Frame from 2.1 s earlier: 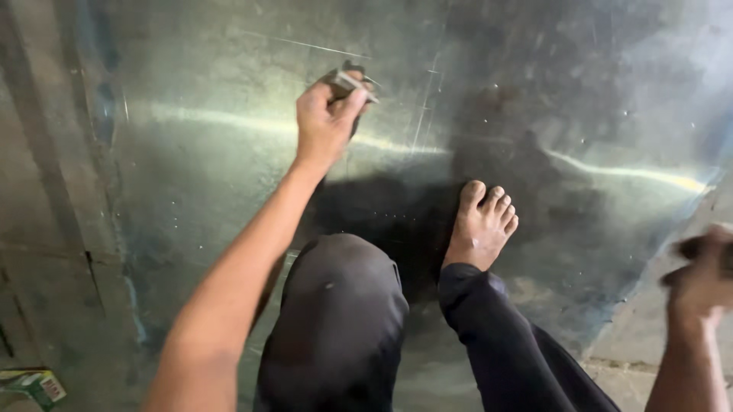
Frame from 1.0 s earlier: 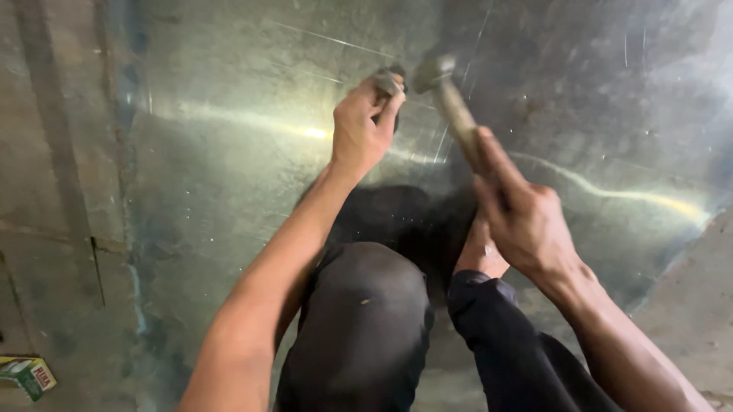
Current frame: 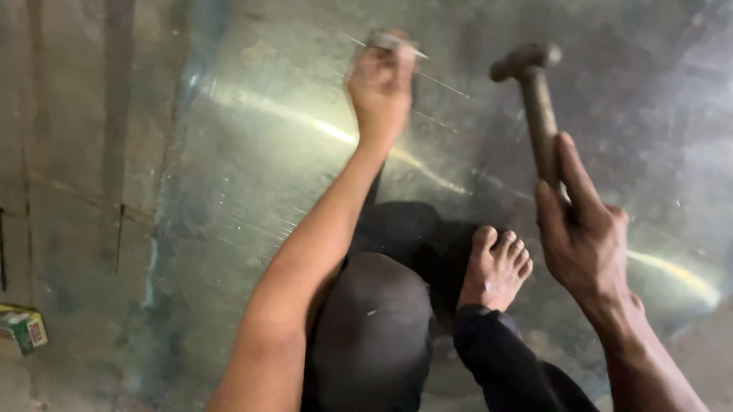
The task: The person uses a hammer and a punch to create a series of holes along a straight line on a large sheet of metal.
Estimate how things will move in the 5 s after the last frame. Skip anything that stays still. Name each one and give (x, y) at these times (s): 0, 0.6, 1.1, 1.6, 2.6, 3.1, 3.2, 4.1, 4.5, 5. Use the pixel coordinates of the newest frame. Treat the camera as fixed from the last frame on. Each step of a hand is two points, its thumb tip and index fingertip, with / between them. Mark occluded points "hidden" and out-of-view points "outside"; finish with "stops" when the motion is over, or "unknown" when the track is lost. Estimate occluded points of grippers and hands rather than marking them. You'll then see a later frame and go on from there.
ball-peen hammer with wooden handle: (541, 120) (426, 72) (441, 74) (361, 88) outside outside outside outside outside outside
small steel punch: (393, 44) (313, 26) (319, 63) (334, 76) outside outside outside outside outside outside
left hand: (415, 54)/(408, 43) (325, 29)/(318, 20) (328, 68)/(326, 60) (343, 82)/(340, 66) outside outside outside outside outside outside
right hand: (545, 190)/(566, 139) (456, 144)/(465, 76) (460, 137)/(468, 77) (406, 152)/(409, 95) outside outside outside outside outside outside

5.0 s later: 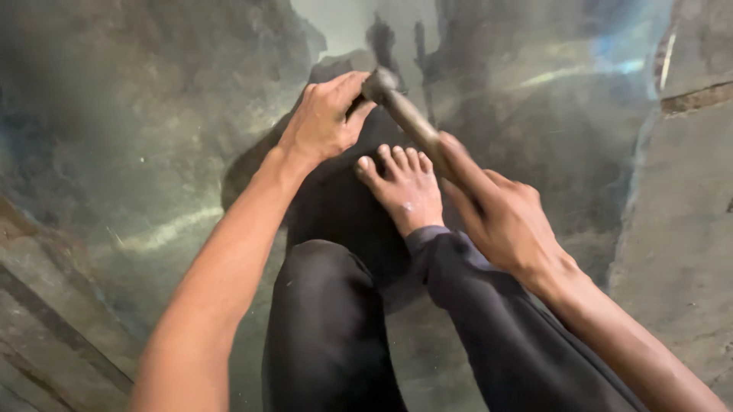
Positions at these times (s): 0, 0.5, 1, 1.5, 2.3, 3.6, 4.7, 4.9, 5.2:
ball-peen hammer with wooden handle: (415, 124) (603, 150) (659, 148) (592, 95) outside outside outside outside outside
small steel punch: (364, 96) (535, 12) (583, 25) outside outside outside outside outside outside
left hand: (370, 98)/(370, 75) (549, 26)/(550, 7) (585, 41)/(597, 20) outside outside outside outside outside outside
right hand: (462, 194)/(466, 151) (576, 194)/(610, 163) (615, 209)/(671, 172) (580, 148)/(615, 101) outside outside (545, 20)/outside (596, 6)/outside outside

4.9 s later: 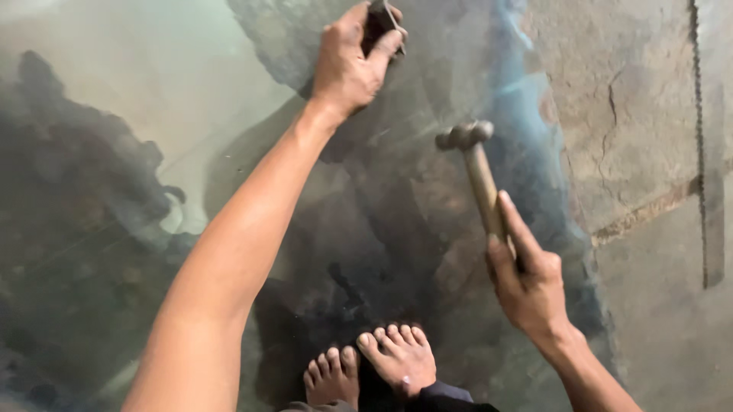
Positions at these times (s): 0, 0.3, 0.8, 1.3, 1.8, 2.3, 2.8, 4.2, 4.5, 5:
ball-peen hammer with wooden handle: (482, 183) (526, 125) (513, 101) (534, 121) (533, 143) (554, 159) (399, 231) (218, 254) (226, 233) (227, 260)
small steel punch: (384, 19) (377, 31) (393, 35) (402, 46) (416, 72) (421, 76) (181, 236) (111, 253) (147, 247) (156, 245)
left hand: (396, 31)/(393, 19) (396, 30)/(389, 26) (407, 47)/(400, 35) (413, 55)/(408, 42) (428, 84)/(422, 71) (430, 89)/(428, 73) (189, 238)/(187, 220) (137, 249)/(140, 241) (154, 249)/(154, 235) (162, 247)/(159, 239)
right hand: (490, 244)/(502, 197) (529, 202)/(555, 146) (516, 163)/(533, 104) (530, 192)/(559, 134) (535, 202)/(556, 151) (543, 224)/(572, 169) (425, 284)/(427, 230) (269, 309)/(240, 257) (268, 287)/(248, 235) (274, 304)/(243, 259)

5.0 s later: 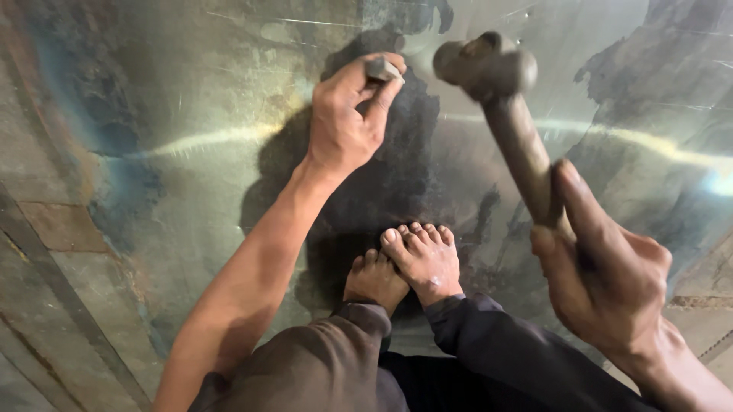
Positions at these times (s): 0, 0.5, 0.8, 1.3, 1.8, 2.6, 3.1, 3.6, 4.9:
ball-peen hammer with wooden handle: (521, 147) (583, 84) (544, 99) (543, 50) (544, 72) (510, 65) (357, 33) outside (261, 73)
small steel punch: (384, 72) (373, 10) (379, 5) outside outside (143, 5) outside outside (150, 70)
left hand: (390, 78)/(390, 67) (380, 18)/(379, 4) (392, 15)/(391, 1) outside outside (148, 3)/outside outside outside (159, 66)/(154, 55)
right hand: (546, 221)/(572, 160) (585, 168)/(616, 99) (564, 185)/(594, 117) (551, 143)/(573, 66) (566, 170)/(596, 93) (525, 147)/(547, 74) (413, 126)/(406, 32) (315, 47)/outside (334, 145)/(310, 69)

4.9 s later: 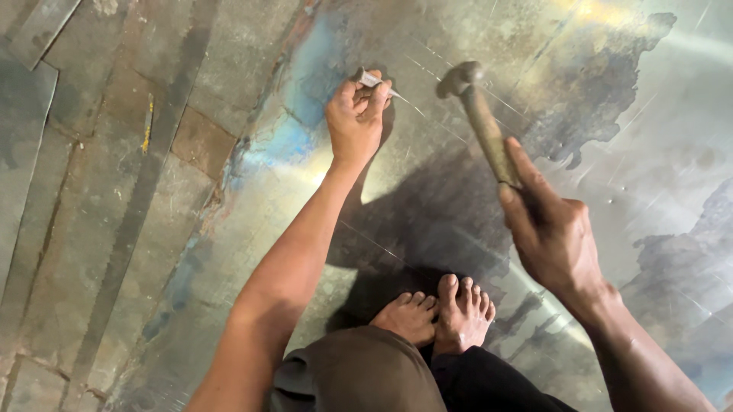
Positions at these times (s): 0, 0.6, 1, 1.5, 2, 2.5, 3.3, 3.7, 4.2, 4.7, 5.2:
ball-peen hammer with wooden handle: (487, 129) (652, 165) outside outside outside outside outside outside outside outside outside
small steel punch: (373, 82) (335, 90) (381, 48) outside outside outside outside outside outside outside outside
left hand: (385, 84)/(380, 76) (338, 93)/(332, 82) (386, 45)/(382, 40) outside outside outside outside outside outside outside outside
right hand: (507, 195)/(519, 144) (644, 217)/(669, 185) outside (725, 234)/outside outside outside outside outside outside outside outside

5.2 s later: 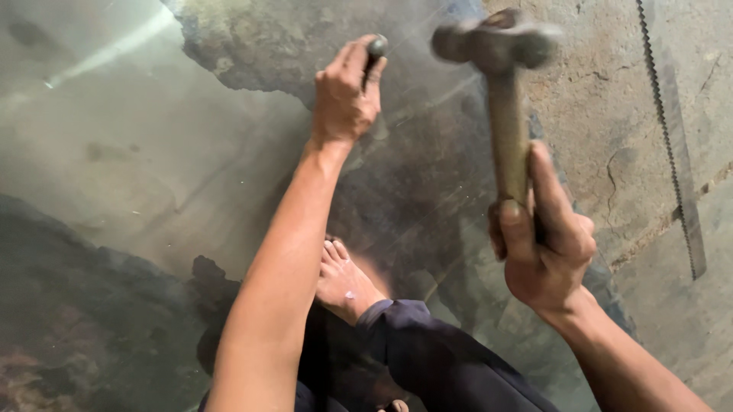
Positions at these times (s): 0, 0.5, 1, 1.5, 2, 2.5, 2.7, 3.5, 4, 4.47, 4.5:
ball-peen hammer with wooden handle: (507, 132) (414, 147) (258, 48) (79, 7) (397, 14) outside outside outside outside outside outside
small steel punch: (374, 51) (139, 84) (13, 13) outside outside outside outside outside outside outside outside
left hand: (379, 57)/(375, 40) (152, 86)/(136, 75) (26, 9)/(34, 12) (49, 12)/outside outside outside outside outside outside outside outside
right hand: (502, 196)/(521, 143) (432, 200)/(435, 153) (296, 102)/(285, 45) (183, 65)/(133, 4) (404, 74)/(414, 22) outside (336, 43)/outside outside outside outside outside

